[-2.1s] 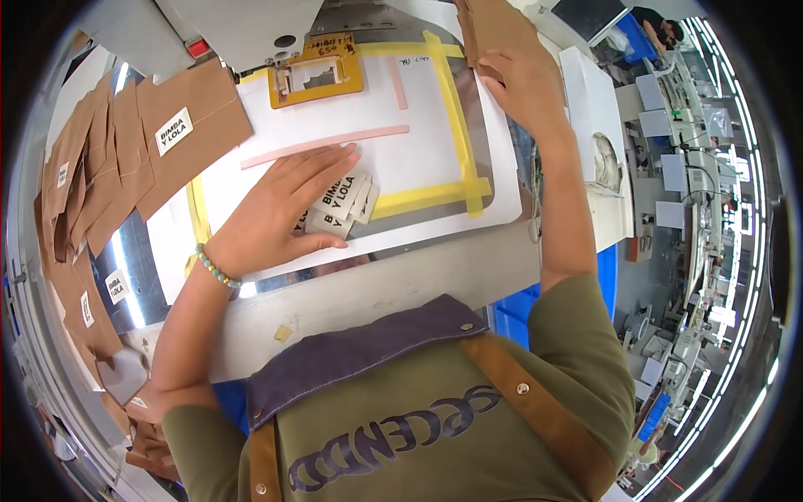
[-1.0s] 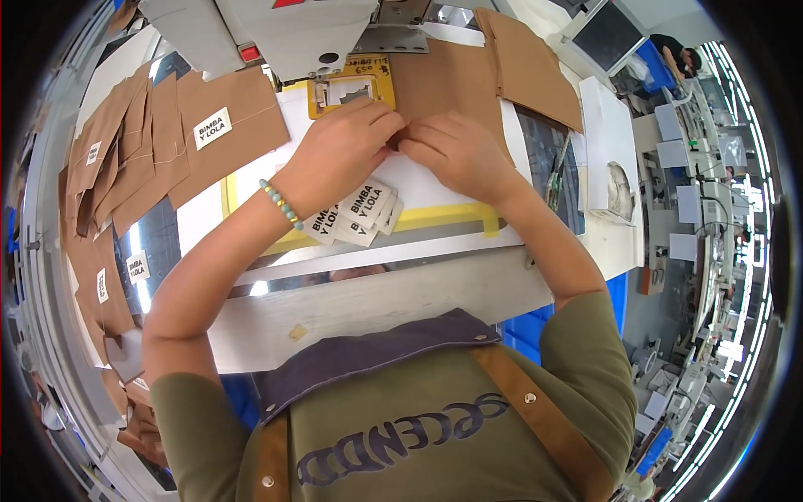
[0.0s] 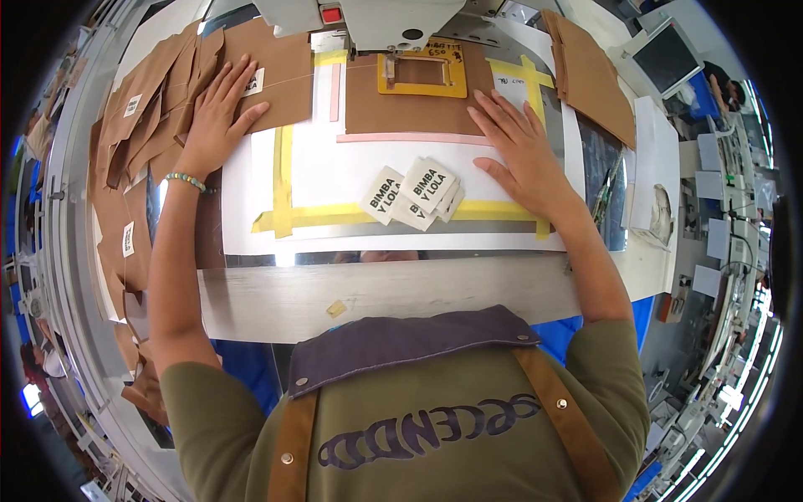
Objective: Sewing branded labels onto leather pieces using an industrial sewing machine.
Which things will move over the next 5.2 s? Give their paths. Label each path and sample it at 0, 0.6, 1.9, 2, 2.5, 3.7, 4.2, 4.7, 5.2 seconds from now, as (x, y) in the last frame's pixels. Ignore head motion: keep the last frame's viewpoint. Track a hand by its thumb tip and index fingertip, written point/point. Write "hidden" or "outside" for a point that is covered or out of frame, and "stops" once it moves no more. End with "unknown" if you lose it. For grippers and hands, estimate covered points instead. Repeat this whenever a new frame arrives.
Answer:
white BIMBA Y LOLA label: (429, 183) (429, 183) (429, 183) (429, 183) (420, 152) (416, 77) (417, 78) (424, 79) (423, 73)
left hand: (259, 105)/(254, 62) (350, 178)/(361, 122) (341, 167)/(353, 126) (343, 170)/(355, 129) (392, 161)/(400, 139) (395, 135)/(400, 82) (390, 127)/(397, 86) (370, 145)/(387, 110) (359, 141)/(372, 110)
right hand: (474, 160)/(474, 109) (493, 167)/(491, 115) (487, 175)/(473, 142) (480, 182)/(464, 153) (452, 167)/(441, 156) (440, 106)/(436, 88) (430, 112)/(428, 88) (418, 107)/(410, 89) (419, 100)/(410, 81)

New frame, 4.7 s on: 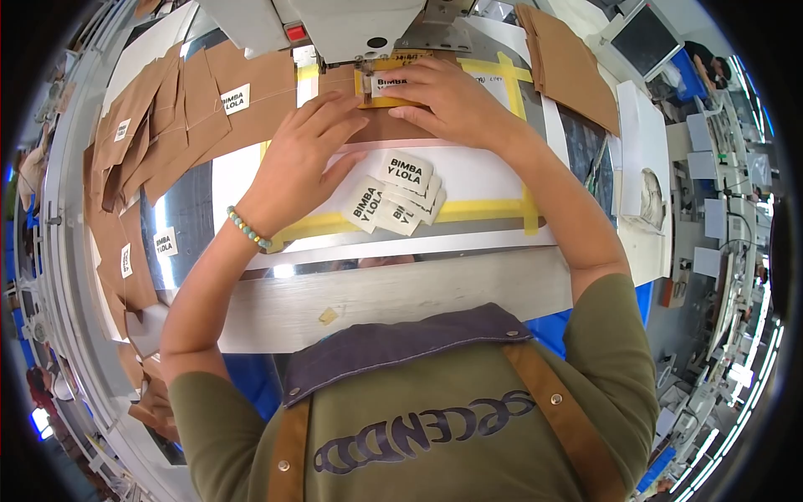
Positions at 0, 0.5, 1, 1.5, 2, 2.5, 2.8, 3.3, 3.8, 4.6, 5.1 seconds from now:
brown leather piece: (398, 100) (398, 100) (398, 100) (398, 100) (398, 100) (398, 100) (398, 100) (398, 100) (398, 100) (391, 96) (338, 105)
white BIMBA Y LOLA label: (394, 85) (393, 79) (373, 80) (351, 83) (351, 83) (351, 83) (351, 83) (351, 83) (351, 83) (351, 83) (336, 119)
left hand: (348, 155)/(362, 119) (337, 151)/(348, 120) (326, 137)/(331, 106) (351, 117)/(350, 77) (349, 117)/(358, 92) (351, 120)/(363, 93) (353, 115)/(368, 86) (333, 96)/(345, 71) (293, 119)/(294, 73) (340, 134)/(344, 94) (291, 161)/(294, 151)
right hand: (394, 113)/(386, 96) (394, 106)/(385, 88) (403, 106)/(394, 76) (508, 61)/(514, 36) (496, 68)/(501, 38) (494, 71)/(495, 45) (491, 73)/(492, 48) (489, 76)/(486, 54) (420, 114)/(416, 90) (446, 139)/(458, 114) (449, 138)/(441, 123)

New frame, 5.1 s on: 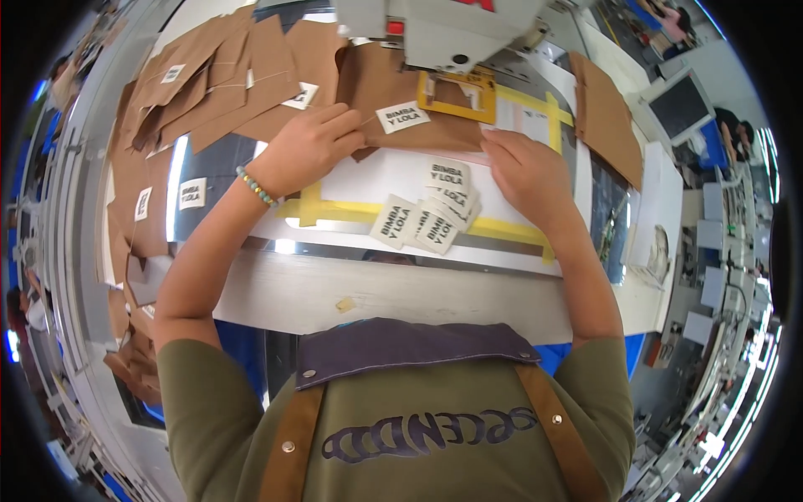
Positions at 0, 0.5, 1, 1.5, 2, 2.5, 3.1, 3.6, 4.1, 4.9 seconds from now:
brown leather piece: (401, 107) (326, 103) (326, 103) (326, 103) (326, 103) (321, 116) (293, 95) (321, 88) stops
brown leather piece: hidden hidden hidden hidden hidden hidden (610, 114) (610, 114) (611, 117) (559, 123)
white BIMBA Y LOLA label: (401, 118) (328, 109) (328, 109) (328, 109) (328, 109) (319, 116) (294, 92) (320, 85) stops
brown leather piece with sewn label: (305, 88) (305, 88) (305, 88) (305, 88) (305, 88) (214, 150) (207, 108) stops
pile of labelled brown leather pieces: (203, 82) (172, 100) (147, 203) (162, 323) (157, 322) (151, 303) stops
left hand: (344, 147)/(350, 138) (214, 74)/(206, 56) (184, 155)/(164, 185) (171, 331)/(158, 340) (130, 320)/(121, 323) (298, 140)/(289, 96) (246, 117)/(245, 83) (392, 217)/(410, 158) (467, 252)/(497, 198) (489, 172)/(507, 151)
right hand: (494, 162)/(491, 147) (511, 157)/(504, 135) (517, 152)/(505, 130) (518, 147)/(506, 125) (513, 152)/(503, 128) (507, 161)/(498, 135) (573, 151)/(571, 130) (597, 144)/(599, 136) (605, 138)/(602, 133) (514, 163)/(508, 154)

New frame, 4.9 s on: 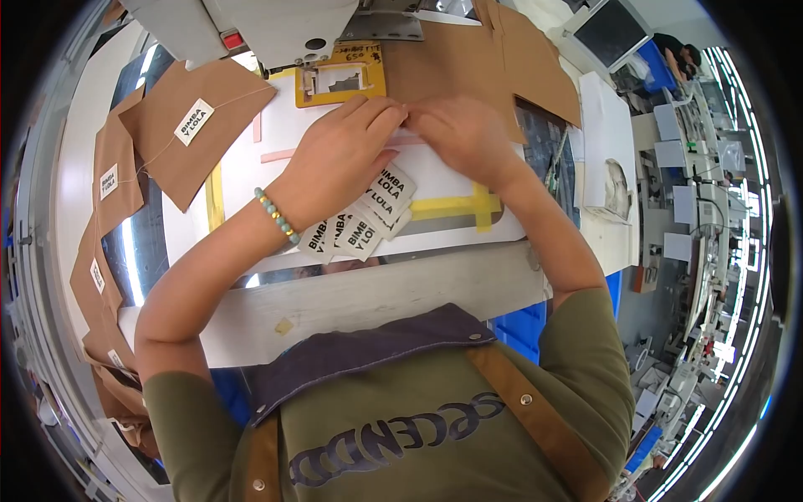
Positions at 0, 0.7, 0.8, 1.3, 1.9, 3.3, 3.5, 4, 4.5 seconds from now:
brown leather piece: (194, 123) (194, 123) (194, 123) (182, 120) (193, 103) stops
brown leather piece: (452, 75) (343, 106) (341, 105) (329, 104) stops
white BIMBA Y LOLA label: (193, 122) (193, 122) (193, 122) (188, 122) (192, 98) stops
stack of plain brown leather pieces: (533, 63) (528, 55) (526, 55) (517, 51) (494, 67) stops
left hand: (389, 151)/(401, 123) (286, 159)/(296, 148) (281, 159)/(291, 147) (261, 153)/(256, 95) (261, 171)/(276, 124) (257, 152)/(250, 100) (285, 198)/(282, 141) stops
right hand: (419, 132)/(409, 124) (489, 87)/(500, 46) (502, 89)/(500, 47) (520, 91)/(518, 51) (446, 149)/(433, 109) (408, 174)/(399, 125) (405, 174)/(397, 126) (421, 172)/(416, 125) (414, 176)/(410, 120)

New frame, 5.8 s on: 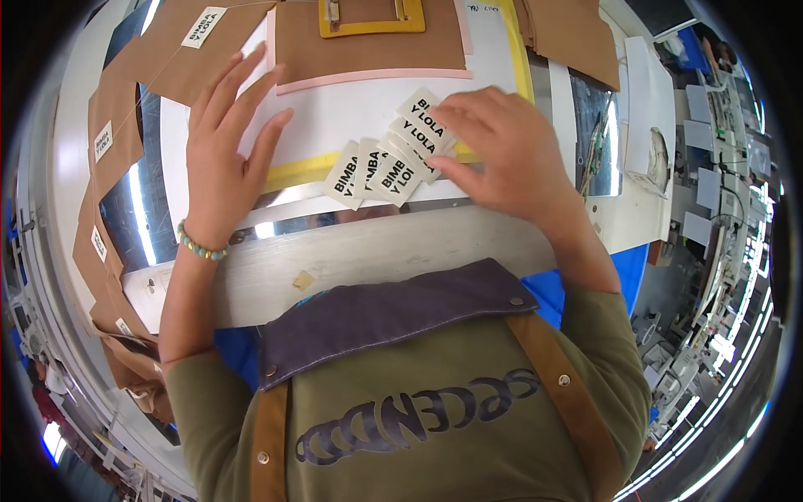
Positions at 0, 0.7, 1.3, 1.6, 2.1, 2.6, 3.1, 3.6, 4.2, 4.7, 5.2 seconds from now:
white BIMBA Y LOLA label: (427, 115) (432, 119) (369, 73) (366, 73) (357, 5) (366, 4) (366, 2) (365, 1) outside outside outside
right hand: (437, 162)/(441, 123) (460, 143)/(449, 123) (408, 101)/(392, 80) (416, 92)/(398, 76) (396, 30)/(383, 18) (403, 46)/(398, 22) (379, 39)/(365, 22) (372, 41)/(361, 22) (365, 27)/(352, 3) outside outside

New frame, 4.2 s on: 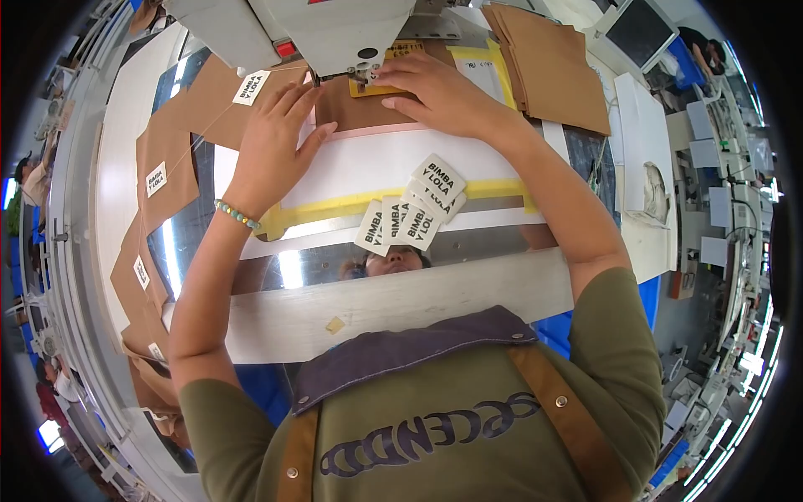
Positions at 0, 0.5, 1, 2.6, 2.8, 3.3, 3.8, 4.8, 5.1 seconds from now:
brown leather piece: (246, 90) (246, 90) (246, 90) (246, 90) (246, 90) (246, 90) (246, 90) (188, 99) (195, 91)
brown leather piece: (386, 90) (386, 90) (386, 90) (386, 90) (386, 90) (386, 90) (392, 108) (243, 108) (251, 110)
white BIMBA Y LOLA label: (251, 87) (251, 87) (251, 87) (251, 87) (251, 87) (251, 87) (251, 87) (191, 99) (196, 90)
white BIMBA Y LOLA label: (374, 87) (364, 84) (364, 84) (364, 84) (364, 84) (364, 84) (392, 96) (239, 112) (246, 110)
left hand: (327, 126)/(317, 86) (337, 134)/(339, 92) (358, 132)/(361, 91) (341, 114)/(342, 78) (314, 118)/(311, 74) (310, 131)/(316, 85) (327, 128)/(338, 109) (186, 157)/(192, 138) (188, 154)/(198, 116)
right hand: (388, 105)/(375, 82) (478, 66)/(469, 50) (509, 48)/(498, 44) (683, 487)/(693, 494) (656, 492)/outside (449, 135)/(441, 103) (433, 146)/(440, 131) (547, 116)/(543, 93) (564, 121)/(560, 108)

